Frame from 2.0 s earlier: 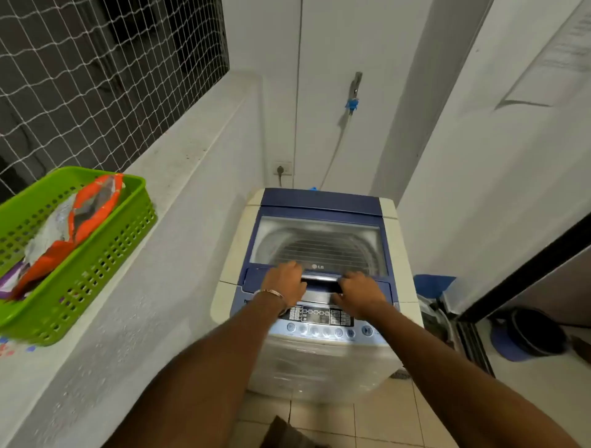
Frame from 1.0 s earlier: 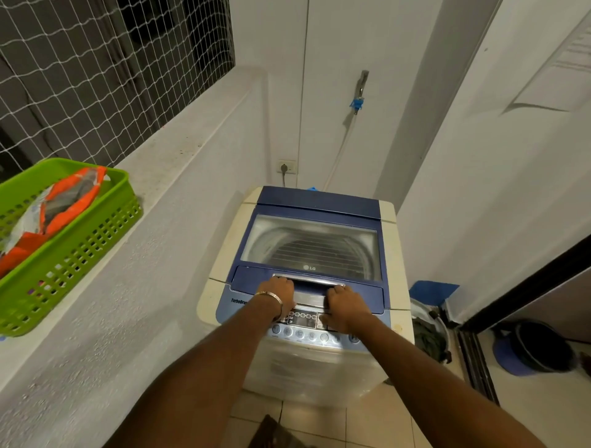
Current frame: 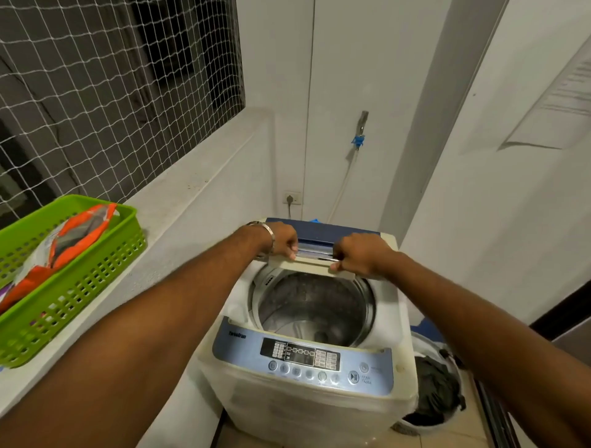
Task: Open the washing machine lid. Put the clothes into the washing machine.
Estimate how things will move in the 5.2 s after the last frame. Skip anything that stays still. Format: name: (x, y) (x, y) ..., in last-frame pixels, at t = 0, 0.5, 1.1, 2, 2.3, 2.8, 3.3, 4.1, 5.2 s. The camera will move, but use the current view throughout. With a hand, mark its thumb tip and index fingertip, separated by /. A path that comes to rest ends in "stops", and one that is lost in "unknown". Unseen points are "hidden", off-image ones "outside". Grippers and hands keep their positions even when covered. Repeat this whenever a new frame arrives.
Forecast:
washing machine lid: (314, 249) (314, 233) (326, 213) (328, 211) (326, 211) (328, 210) (326, 208) (319, 208) (319, 208)
left hand: (296, 256)/(293, 251) (300, 212)/(298, 208) (311, 159)/(309, 158) (315, 148)/(313, 148) (312, 149)/(312, 148) (310, 148)/(308, 143) (304, 158)/(301, 157) (326, 225)/(320, 225) (464, 313)/(451, 303)
right hand: (329, 264)/(336, 257) (335, 219)/(341, 216) (344, 166)/(349, 166) (350, 156)/(349, 155) (350, 156)/(348, 155) (348, 155)/(351, 146) (359, 166)/(364, 161) (383, 236)/(389, 237) (499, 331)/(499, 317)

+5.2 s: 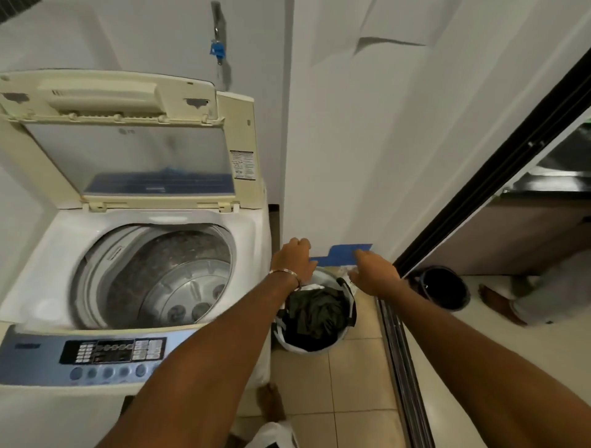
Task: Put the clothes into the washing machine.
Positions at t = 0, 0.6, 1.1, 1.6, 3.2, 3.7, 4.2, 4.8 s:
olive green, black and white clothes bundle: (315, 316) (315, 316) (315, 316) (316, 311) (325, 284) (299, 235) (180, 236) (194, 290)
left hand: (315, 259)/(306, 249) (315, 290)/(298, 271) (323, 307)/(303, 283) (315, 314)/(285, 293) (315, 263)/(316, 266) unknown
right hand: (349, 272)/(355, 255) (331, 288)/(330, 268) (325, 304)/(323, 275) (324, 311)/(322, 280) (329, 260)/(322, 263) (303, 202)/(292, 202) (170, 192)/(161, 199) (152, 242)/(156, 237)

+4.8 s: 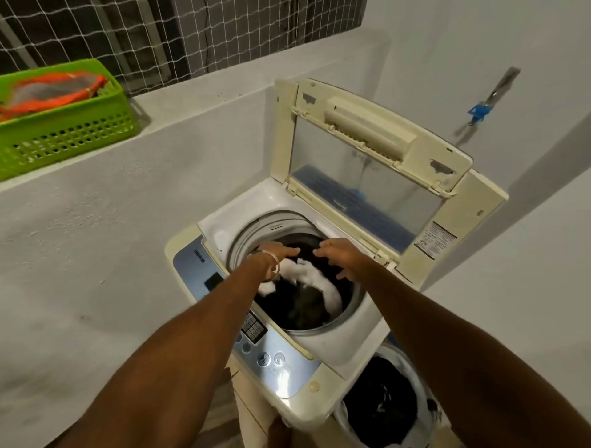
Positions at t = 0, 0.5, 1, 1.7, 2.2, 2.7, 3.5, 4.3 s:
dark mixed clothes bundle: (380, 402) (380, 402) (380, 402) (380, 402) (374, 398) (372, 403) (379, 404) (412, 391)
left hand: (303, 250)/(290, 249) (407, 285)/(398, 294) (425, 382)/(426, 387) (380, 388)/(376, 384) (371, 380)/(360, 381) (369, 385)/(358, 385) (364, 383)/(368, 391) (399, 370)/(400, 375)
right hand: (311, 252)/(315, 248) (400, 298)/(401, 302) (441, 385)/(442, 393) (394, 389)/(401, 381) (375, 392)/(390, 380) (373, 405)/(387, 381) (381, 399)/(383, 390) (413, 398)/(417, 380)

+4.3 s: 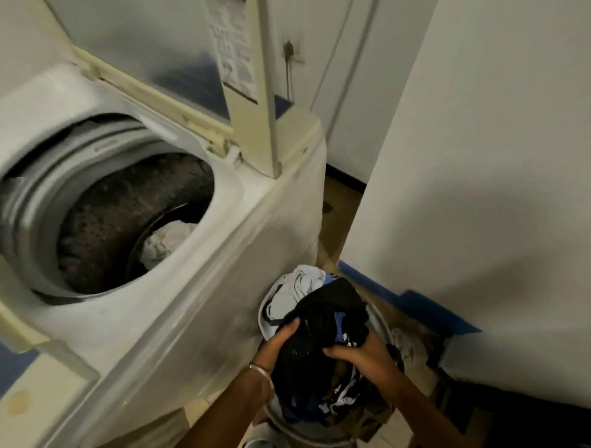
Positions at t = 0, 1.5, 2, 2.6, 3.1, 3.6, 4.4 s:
dark mixed clothes bundle: (321, 346) hidden hidden hidden (9, 134) (96, 236) (96, 236)
long black garment: hidden hidden hidden hidden (123, 271) (187, 272) (219, 271)

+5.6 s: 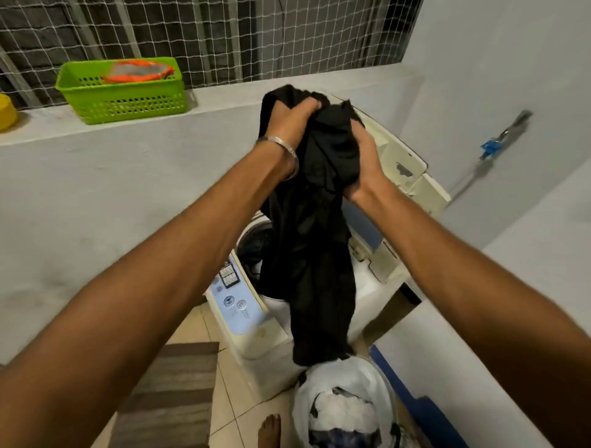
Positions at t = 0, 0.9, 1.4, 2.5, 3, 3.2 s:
long black garment: (314, 208) (282, 264) stops
left hand: (318, 108)/(315, 109) (280, 265)/(273, 261) (341, 278)/(335, 278) (346, 398)/(341, 392) (336, 408)/(324, 405) (334, 410)/(326, 404)
right hand: (338, 119)/(315, 125) (302, 251)/(303, 252) (340, 273)/(340, 276) (370, 410)/(373, 406) (349, 410)/(361, 415) (356, 412)/(377, 422)

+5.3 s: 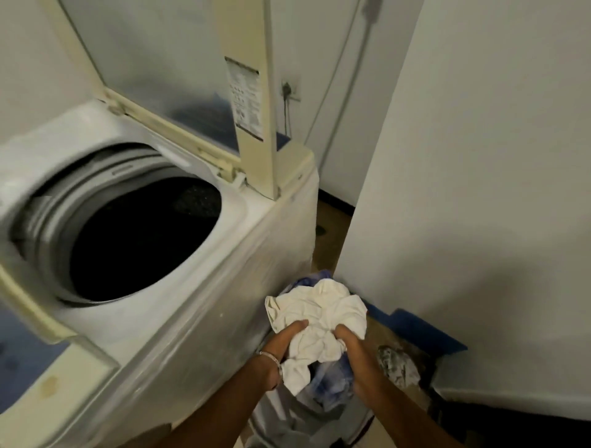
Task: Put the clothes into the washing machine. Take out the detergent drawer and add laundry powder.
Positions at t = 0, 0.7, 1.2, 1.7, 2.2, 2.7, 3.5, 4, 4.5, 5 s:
white and blue checked clothes bundle: (318, 333) (323, 279) (147, 147) outside outside (80, 228) (88, 230) stops
white detergent drawer: (173, 155) (173, 155) (173, 155) (173, 155) (173, 155) (173, 155) (173, 155) (173, 155) (175, 157) (160, 159)
left hand: (311, 325)/(318, 324) (289, 250)/(307, 272) (74, 76)/(146, 120) outside outside (34, 173)/(42, 197) (102, 164)/(113, 184) (145, 126)/(166, 151) (168, 141)/(179, 157) (155, 153)/(167, 169)

